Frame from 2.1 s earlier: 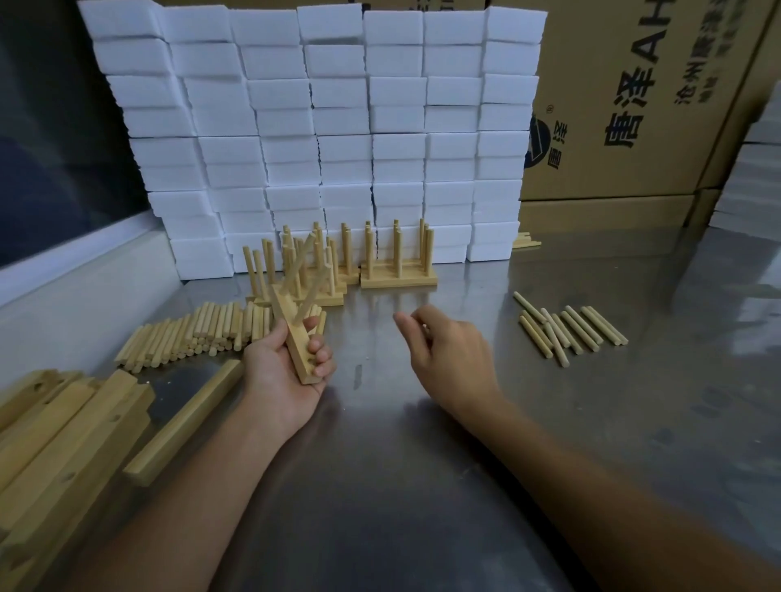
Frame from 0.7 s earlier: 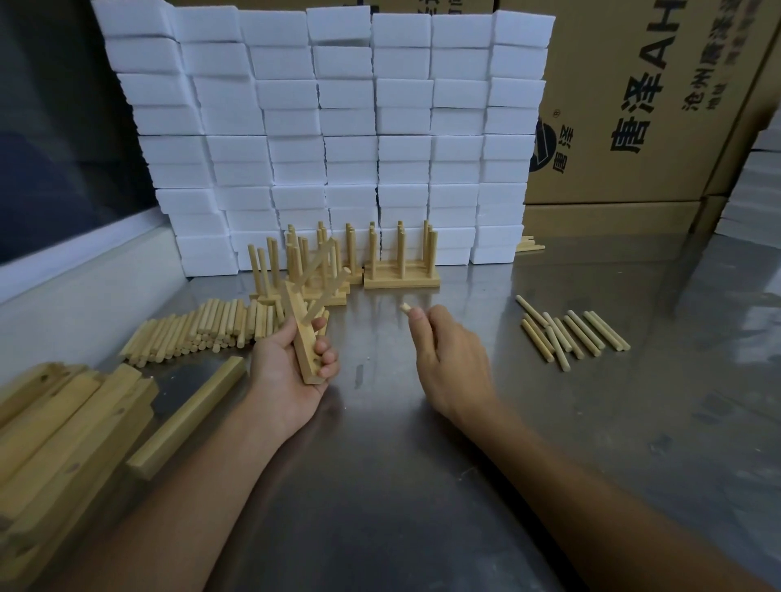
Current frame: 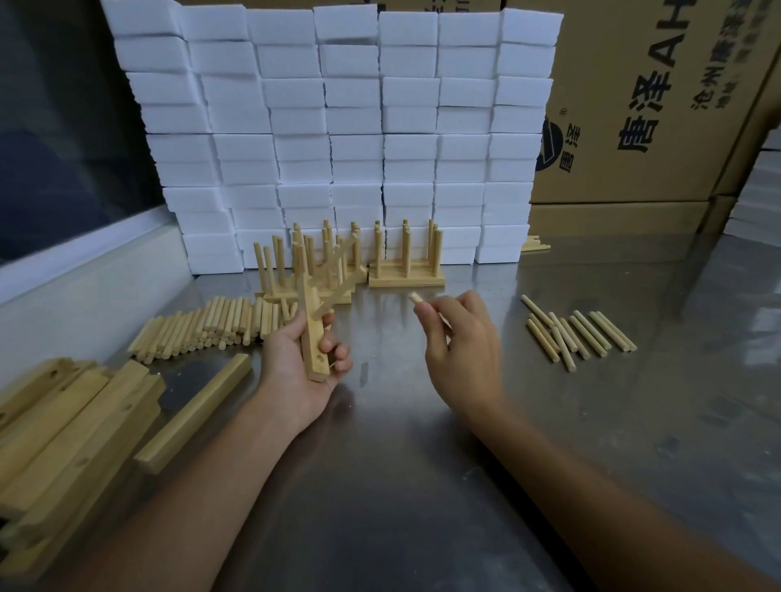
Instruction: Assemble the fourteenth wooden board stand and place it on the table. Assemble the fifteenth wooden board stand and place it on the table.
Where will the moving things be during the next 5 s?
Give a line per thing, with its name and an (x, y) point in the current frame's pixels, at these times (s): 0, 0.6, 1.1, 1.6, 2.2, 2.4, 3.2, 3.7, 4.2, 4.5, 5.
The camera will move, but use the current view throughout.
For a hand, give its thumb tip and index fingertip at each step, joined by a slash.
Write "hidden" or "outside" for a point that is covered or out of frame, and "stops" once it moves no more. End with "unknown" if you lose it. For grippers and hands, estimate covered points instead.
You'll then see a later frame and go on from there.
wooden base bar with two pegs: (312, 330) (311, 334) (325, 330) (334, 335) (342, 325) (330, 334) (331, 337) (352, 329) (397, 327) (414, 329) (406, 293)
wooden dowel: (432, 312) (391, 342) (356, 361) (347, 368) (354, 374) (371, 349) (364, 360) (413, 327) (452, 309) (457, 305) (443, 268)
left hand: (306, 309)/(336, 317) (305, 312)/(334, 321) (324, 310)/(352, 320) (329, 312)/(356, 329) (338, 311)/(359, 333) (325, 312)/(350, 325) (326, 313)/(352, 328) (351, 317)/(363, 322) (347, 336)/(352, 329) (361, 356)/(365, 363) (366, 350)/(367, 354)
right hand: (419, 306)/(419, 319) (375, 330)/(382, 354) (354, 361)/(344, 349) (367, 367)/(359, 366) (362, 370)/(358, 384) (356, 343)/(377, 329) (381, 347)/(387, 355) (418, 305)/(433, 298) (426, 338)/(438, 353) (440, 332)/(451, 341) (435, 294)/(444, 299)

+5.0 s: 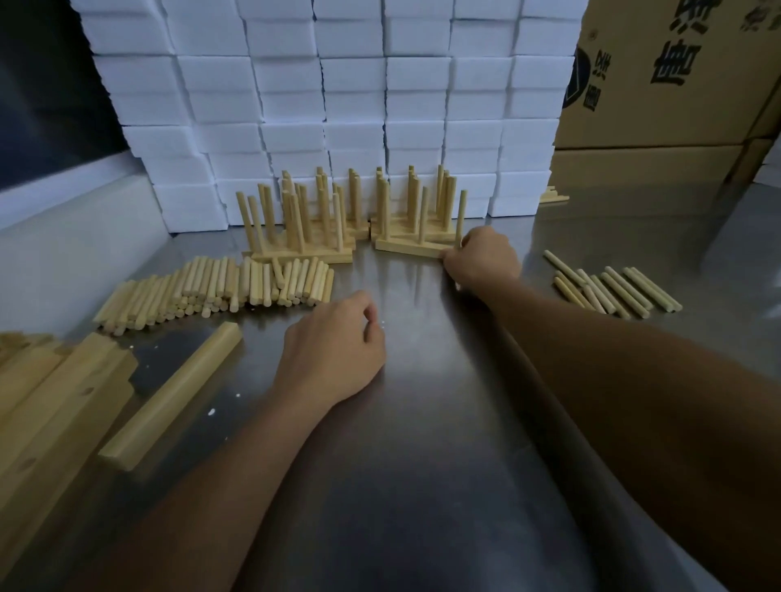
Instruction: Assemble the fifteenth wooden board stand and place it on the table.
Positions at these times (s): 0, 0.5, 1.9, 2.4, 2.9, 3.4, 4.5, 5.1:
wooden base bar with holes: (173, 395) (173, 395) (173, 395) (200, 394) (340, 342) (385, 312) (308, 306) (300, 307)
left hand: (375, 316)/(376, 319) (374, 314)/(374, 316) (267, 295)/(235, 302) (254, 355)/(223, 341) (373, 298)/(380, 283) (387, 264)/(395, 271) (299, 274)/(335, 286) (285, 270)/(333, 287)
right hand: (450, 250)/(459, 255) (448, 242)/(464, 241) (449, 310)/(447, 315) (453, 309)/(451, 319) (450, 309)/(449, 315) (451, 310)/(448, 317) (444, 315)/(442, 319) (323, 291)/(321, 242)

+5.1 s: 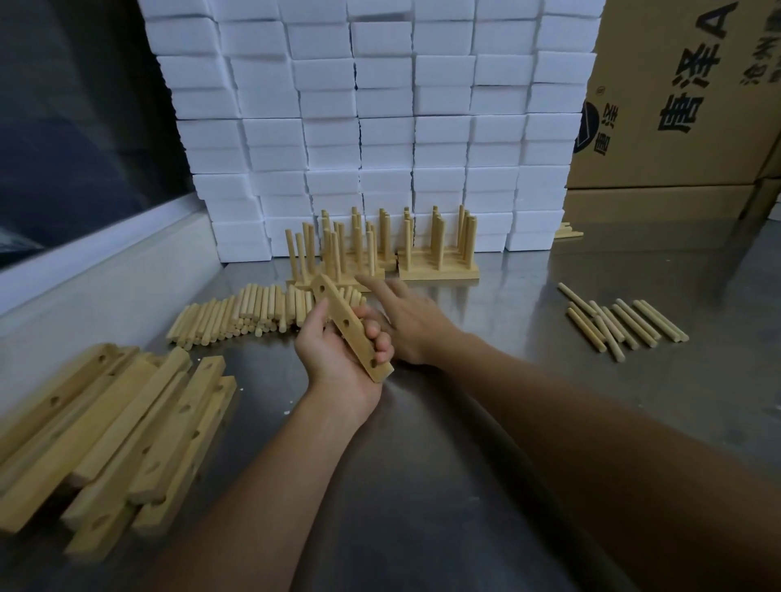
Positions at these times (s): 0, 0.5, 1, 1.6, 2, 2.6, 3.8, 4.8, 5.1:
wooden base bar with holes: (351, 327) (358, 325) (376, 333) (404, 328) (396, 332) (405, 337) (413, 341) (404, 345) (406, 347)
wooden dowel: hidden (371, 306) (420, 307) (494, 308) (455, 299) (480, 312) (447, 313) (436, 320) (437, 322)
left hand: (332, 297)/(371, 312) (340, 295)/(378, 312) (363, 297)/(395, 309) (406, 306)/(417, 309) (396, 311)/(410, 307) (411, 315)/(419, 304) (425, 344)/(431, 292) (408, 352)/(423, 303) (410, 353)/(428, 306)
right hand: (359, 316)/(358, 273) (380, 305)/(382, 310) (396, 301)/(401, 316) (472, 284)/(473, 298) (473, 303)/(466, 290) (455, 291)/(479, 338) (445, 313)/(446, 322) (439, 309)/(435, 342) (439, 322)/(454, 343)

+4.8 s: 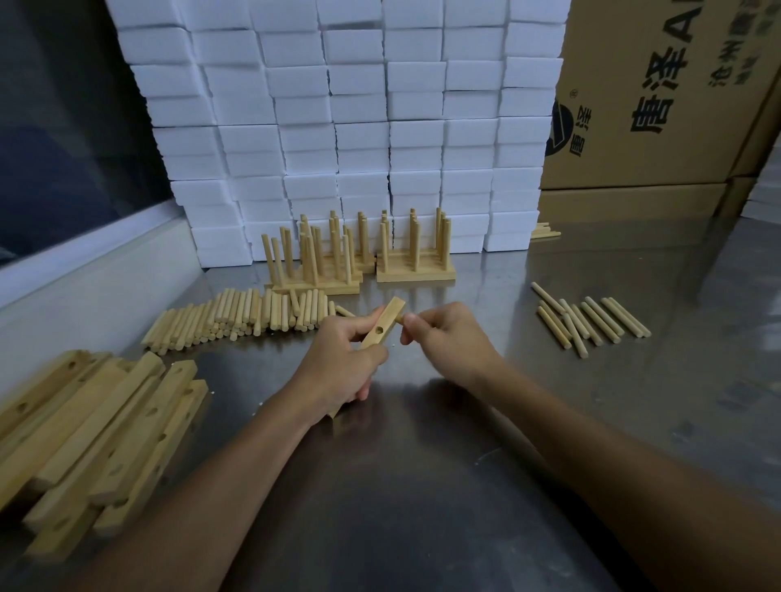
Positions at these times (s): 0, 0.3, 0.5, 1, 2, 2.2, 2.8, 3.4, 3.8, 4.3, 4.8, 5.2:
wooden base bar with holes: (370, 345) (372, 348) (372, 346) (378, 344) (334, 335) (329, 335) (335, 333) (339, 330) (359, 325) (376, 321) (383, 319) (389, 318)
wooden dowel: (403, 321) (404, 323) (406, 323) (409, 320) (324, 258) (316, 258) (310, 260) (331, 254) (369, 253) (426, 275) (448, 297) (452, 302)
wooden dowel: (345, 312) (345, 312) (345, 312) (345, 312) (345, 312) (345, 312) (391, 291) (429, 303) (426, 323) (405, 331) (398, 327) (403, 331)
left hand: (376, 353)/(392, 305) (378, 353)/(396, 308) (378, 354)/(395, 307) (384, 350)/(409, 304) (332, 300)/(346, 307) (326, 304)/(344, 316) (337, 311)/(353, 309) (345, 319)/(360, 317) (363, 315)/(375, 315) (380, 329)/(393, 335) (389, 328)/(399, 320) (393, 328)/(397, 333)
right hand: (406, 310)/(402, 342) (407, 323)/(419, 343) (407, 315)/(415, 350) (409, 320)/(421, 336) (388, 334)/(403, 344) (359, 328)/(385, 323) (412, 291)/(416, 296) (417, 307)/(413, 303) (412, 321)/(409, 312) (396, 331)/(389, 321) (407, 343)/(400, 330) (407, 331)/(401, 347)

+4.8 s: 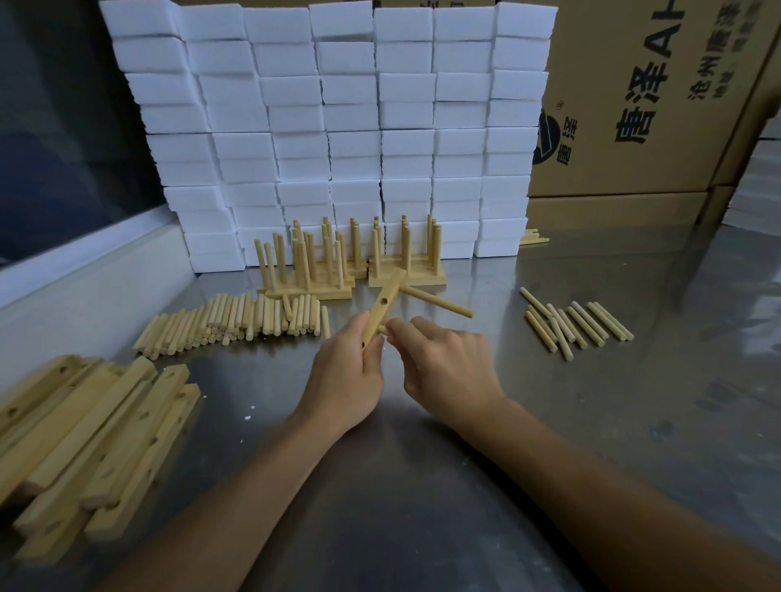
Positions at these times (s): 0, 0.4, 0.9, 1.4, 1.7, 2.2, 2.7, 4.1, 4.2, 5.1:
wooden base bar with holes: (373, 323) (379, 322) (384, 319) (393, 317) (378, 324) (352, 335) (306, 334) stops
wooden dowel: (437, 302) (441, 307) (441, 295) (449, 310) (432, 291) (396, 284) (301, 255) (297, 253) (305, 256) (306, 254)
wooden dowel: (386, 330) (391, 333) (398, 327) (403, 334) (393, 332) (386, 327) (306, 283) (302, 286) (309, 282) (313, 283)
wooden dowel: (326, 322) (326, 322) (326, 322) (326, 322) (326, 322) (326, 322) (326, 322) (417, 313) (433, 326) (431, 287)
left hand: (379, 332)/(390, 324) (383, 332)/(387, 336) (397, 325)/(396, 336) (396, 327)/(402, 329) (385, 321)/(388, 329) (344, 306)/(358, 334) (295, 307)/(325, 318) (307, 323)/(340, 314) stops
right hand: (398, 346)/(391, 333) (397, 335)/(391, 351) (406, 337)/(409, 341) (408, 334)/(403, 358) (396, 329)/(399, 341) (392, 318)/(399, 321) (367, 345)/(375, 367) (443, 301)/(436, 304) (449, 296)/(436, 298) (430, 310)/(430, 309)

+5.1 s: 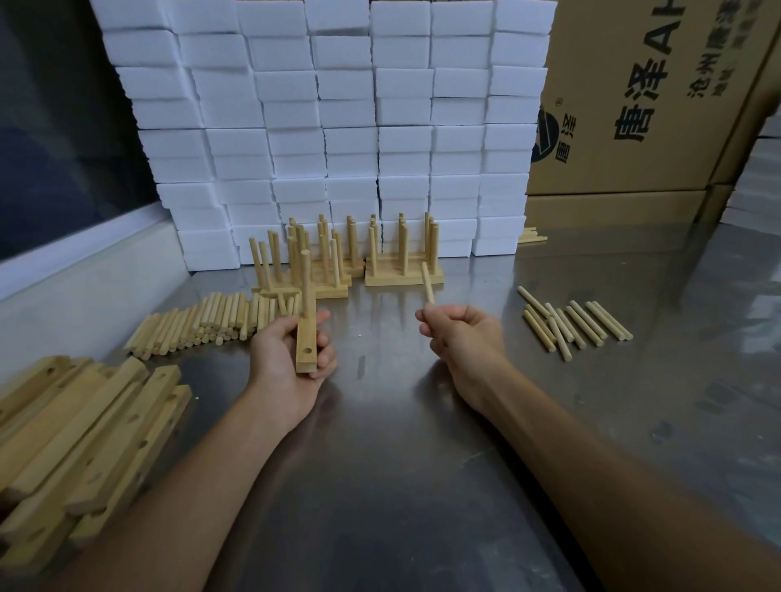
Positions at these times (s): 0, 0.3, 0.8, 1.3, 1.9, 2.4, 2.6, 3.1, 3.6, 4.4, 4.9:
wooden base bar with holes: (306, 334) (314, 332) (328, 330) (324, 333) (337, 323) (336, 321) (341, 320) (333, 327) (342, 322) (407, 339) (412, 333)
wooden dowel: (301, 253) (319, 251) (348, 258) (359, 272) (386, 284) (375, 275) (387, 281) (358, 267) (314, 264) (367, 305) (374, 300)
wooden dowel: (307, 282) (324, 283) (353, 290) (364, 308) (380, 327) (377, 316) (382, 323) (370, 303) (358, 286) (411, 306) (419, 298)
wooden dowel: (428, 287) (380, 316) (362, 344) (337, 361) (342, 371) (341, 369) (345, 372) (380, 337) (401, 302) (454, 309) (458, 297)
left hand: (304, 320)/(333, 316) (309, 314)/(335, 313) (328, 316)/(350, 316) (326, 319)/(330, 327) (340, 317)/(349, 318) (339, 318)/(338, 331) (341, 320)/(351, 324) (332, 313)/(350, 328) (345, 319)/(355, 317) (366, 346)/(362, 320) (378, 345)/(369, 313)
right hand: (427, 310)/(427, 309) (385, 321)/(383, 324) (338, 349)/(363, 345) (350, 358)/(351, 352) (344, 350)/(361, 388) (346, 365)/(356, 378) (348, 355)/(376, 390) (357, 343)/(345, 350) (372, 335)/(376, 323) (435, 341)/(451, 325) (392, 334)/(403, 325)

